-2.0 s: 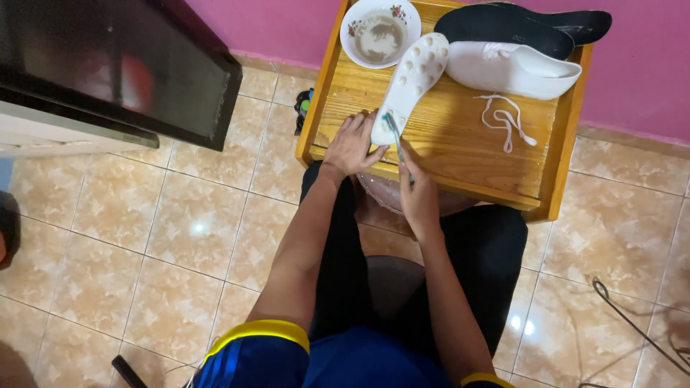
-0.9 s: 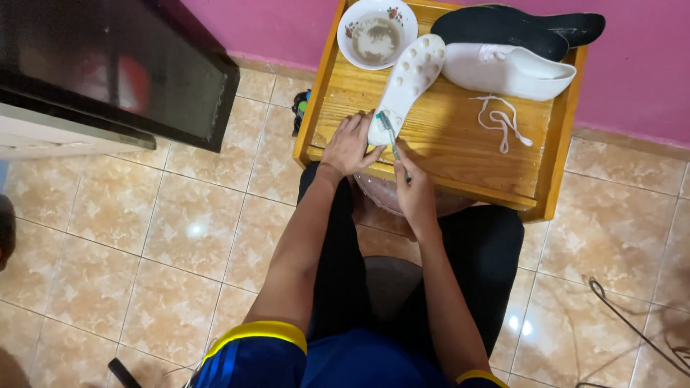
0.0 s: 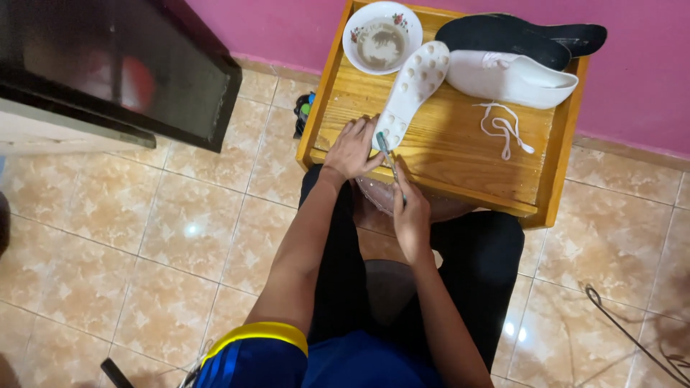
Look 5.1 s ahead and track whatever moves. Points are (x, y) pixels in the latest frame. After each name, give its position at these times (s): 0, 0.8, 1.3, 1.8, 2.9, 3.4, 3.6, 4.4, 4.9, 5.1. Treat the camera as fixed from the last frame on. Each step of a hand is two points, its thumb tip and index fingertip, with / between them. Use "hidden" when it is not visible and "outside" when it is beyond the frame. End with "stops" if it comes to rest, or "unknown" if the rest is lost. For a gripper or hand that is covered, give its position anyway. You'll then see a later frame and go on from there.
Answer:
green toothbrush: (392, 167) (402, 162) (397, 152) (400, 164) (401, 162) (398, 156) (399, 161) (394, 165) (395, 156) (398, 164)
right hand: (396, 188)/(397, 164) (404, 183)/(405, 165) (399, 172)/(400, 156) (401, 185)/(403, 168) (403, 183)/(404, 166) (399, 174)/(400, 158) (400, 180)/(402, 164) (393, 178)/(395, 154) (396, 173)/(397, 156) (400, 184)/(401, 167)

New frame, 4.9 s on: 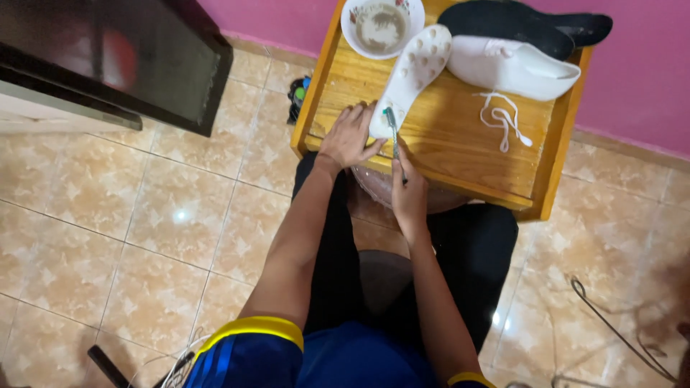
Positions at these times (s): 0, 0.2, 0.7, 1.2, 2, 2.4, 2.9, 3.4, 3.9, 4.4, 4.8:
right hand: (396, 162)/(397, 144) (399, 173)/(401, 155) (398, 163)/(400, 147) (399, 162)/(400, 144) (392, 170)/(393, 144) (395, 179)/(397, 154) (397, 164)/(398, 146) (401, 173)/(403, 157) (398, 164)/(401, 148) (391, 166)/(393, 141) (395, 173)/(397, 148)

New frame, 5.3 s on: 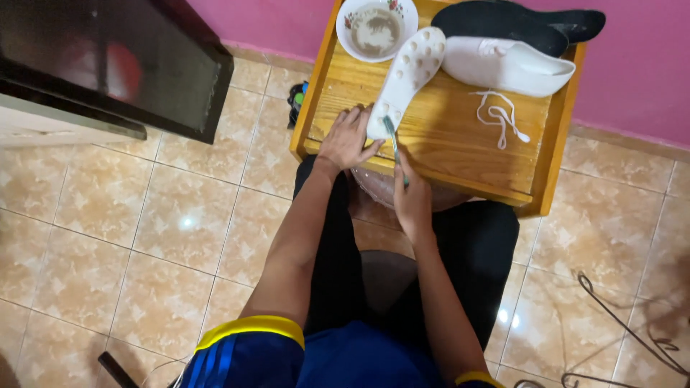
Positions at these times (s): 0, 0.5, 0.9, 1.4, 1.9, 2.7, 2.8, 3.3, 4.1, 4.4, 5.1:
right hand: (397, 169)/(399, 151) (400, 173)/(398, 152) (398, 171)/(399, 153) (395, 162)/(396, 146) (398, 160)/(399, 143) (391, 171)/(392, 147) (390, 164)/(392, 138) (396, 169)/(397, 150) (398, 176)/(399, 159) (398, 175)/(400, 158) (394, 168)/(396, 147)

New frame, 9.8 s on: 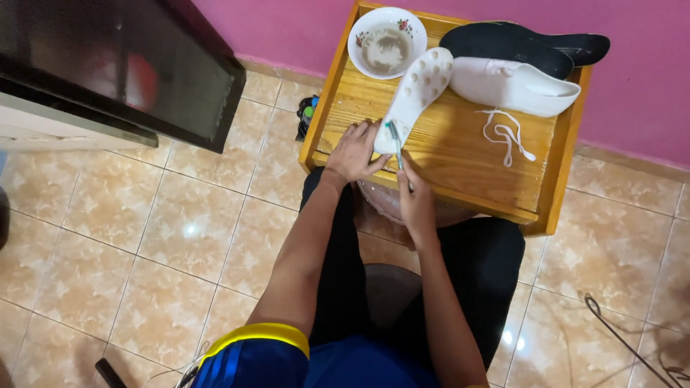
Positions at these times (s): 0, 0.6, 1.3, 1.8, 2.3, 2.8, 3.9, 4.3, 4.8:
right hand: (401, 174)/(401, 157) (402, 182)/(406, 165) (400, 188)/(403, 169) (399, 171)/(401, 153) (405, 185)/(407, 169) (396, 175)/(398, 154) (394, 177)/(397, 153) (393, 175)/(397, 150) (395, 182)/(399, 154)

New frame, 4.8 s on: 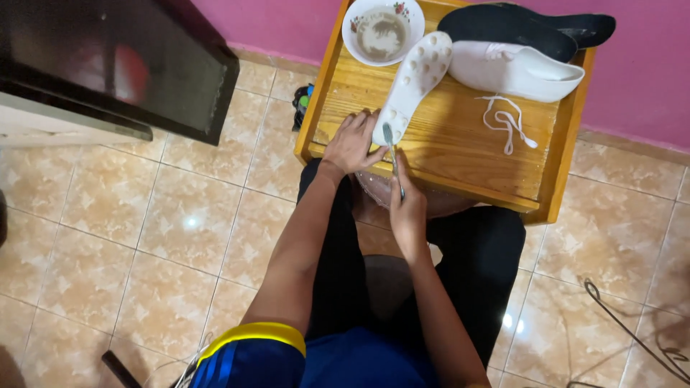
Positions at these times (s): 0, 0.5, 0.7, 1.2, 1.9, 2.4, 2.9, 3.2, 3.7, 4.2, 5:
green toothbrush: (395, 160) (400, 151) (400, 157) (400, 146) (393, 157) (399, 167) (395, 158) (401, 162) (397, 155) (397, 168) (407, 169)
right hand: (394, 174)/(398, 145) (398, 169)/(399, 150) (402, 176)/(400, 158) (400, 165)/(401, 149) (395, 171)/(396, 150) (399, 187)/(402, 166) (396, 178)/(399, 169) (404, 183)/(410, 164) (399, 175)/(403, 159) (405, 187)/(404, 168) (410, 192)/(411, 173)

